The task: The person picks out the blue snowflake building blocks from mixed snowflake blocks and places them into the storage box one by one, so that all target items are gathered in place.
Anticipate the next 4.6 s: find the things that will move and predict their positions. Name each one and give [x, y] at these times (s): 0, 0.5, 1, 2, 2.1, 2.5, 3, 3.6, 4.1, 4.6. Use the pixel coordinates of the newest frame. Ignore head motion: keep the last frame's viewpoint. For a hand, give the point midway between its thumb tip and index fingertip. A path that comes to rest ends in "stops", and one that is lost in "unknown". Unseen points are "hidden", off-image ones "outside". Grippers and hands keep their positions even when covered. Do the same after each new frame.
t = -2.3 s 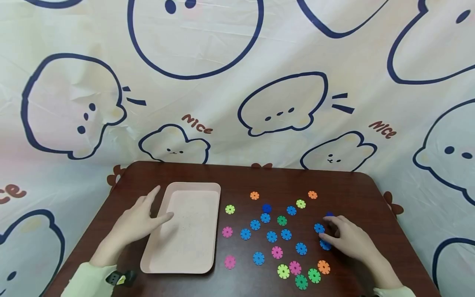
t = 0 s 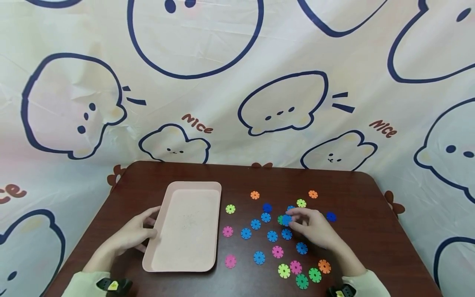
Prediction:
blue snowflake block: [286, 220] [249, 221] [209, 229] [176, 247] stops
right hand: [283, 219] [244, 221] [205, 229] [172, 246] [172, 245] [180, 239] [209, 231] [240, 228] [240, 234] [241, 235]

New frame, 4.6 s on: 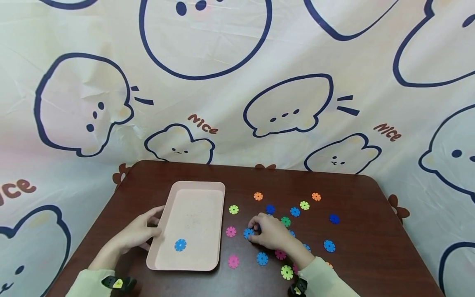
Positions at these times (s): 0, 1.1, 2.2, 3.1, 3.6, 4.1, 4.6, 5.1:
blue snowflake block: [249, 233] [245, 235] [201, 227] [183, 232] stops
right hand: [244, 235] [239, 233] [196, 227] [178, 231] [182, 229] [197, 225] [221, 219] [241, 221]

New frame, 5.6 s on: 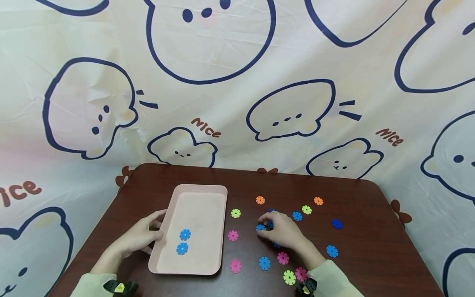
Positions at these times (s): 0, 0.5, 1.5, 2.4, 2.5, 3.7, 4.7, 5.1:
blue snowflake block: [260, 229] [261, 230] [259, 231] [225, 218] [222, 217] [192, 222] stops
right hand: [253, 228] [256, 232] [253, 231] [219, 218] [216, 218] [185, 222] [218, 212] [241, 214]

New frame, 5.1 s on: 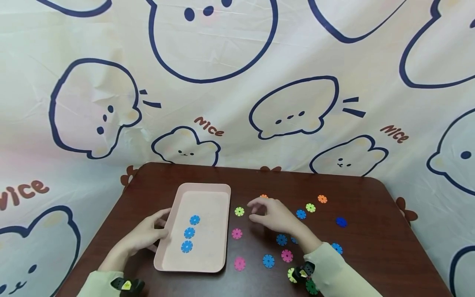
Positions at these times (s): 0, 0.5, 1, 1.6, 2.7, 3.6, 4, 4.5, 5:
blue snowflake block: [275, 221] [275, 221] [275, 220] [275, 221] [272, 221] [232, 210] [210, 208] [200, 208] [199, 209]
right hand: [244, 212] [266, 216] [269, 220] [269, 222] [265, 222] [225, 210] [204, 208] [195, 206] [195, 206]

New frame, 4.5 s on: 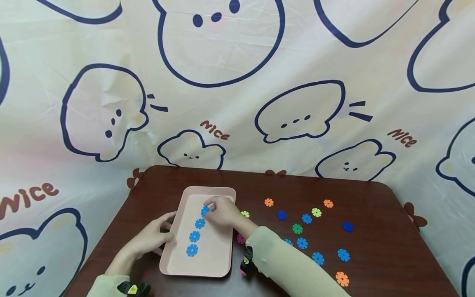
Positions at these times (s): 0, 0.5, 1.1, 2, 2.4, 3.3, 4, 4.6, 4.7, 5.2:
blue snowflake block: [307, 219] [307, 219] [307, 219] hidden hidden [307, 218] [306, 218] [296, 213] [292, 212] [261, 206]
right hand: [200, 209] [200, 209] [215, 206] [277, 208] [293, 213] [302, 219] [300, 218] [290, 213] [286, 211] [255, 206]

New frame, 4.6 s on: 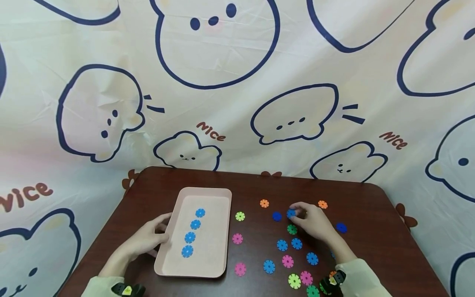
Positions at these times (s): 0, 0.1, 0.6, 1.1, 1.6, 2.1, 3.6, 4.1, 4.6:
blue snowflake block: [291, 214] [287, 212] [257, 207] [221, 203] [206, 200] [202, 202] stops
right hand: [286, 213] [281, 212] [251, 207] [216, 202] [201, 199] [196, 200] [247, 228] [261, 254] [264, 269]

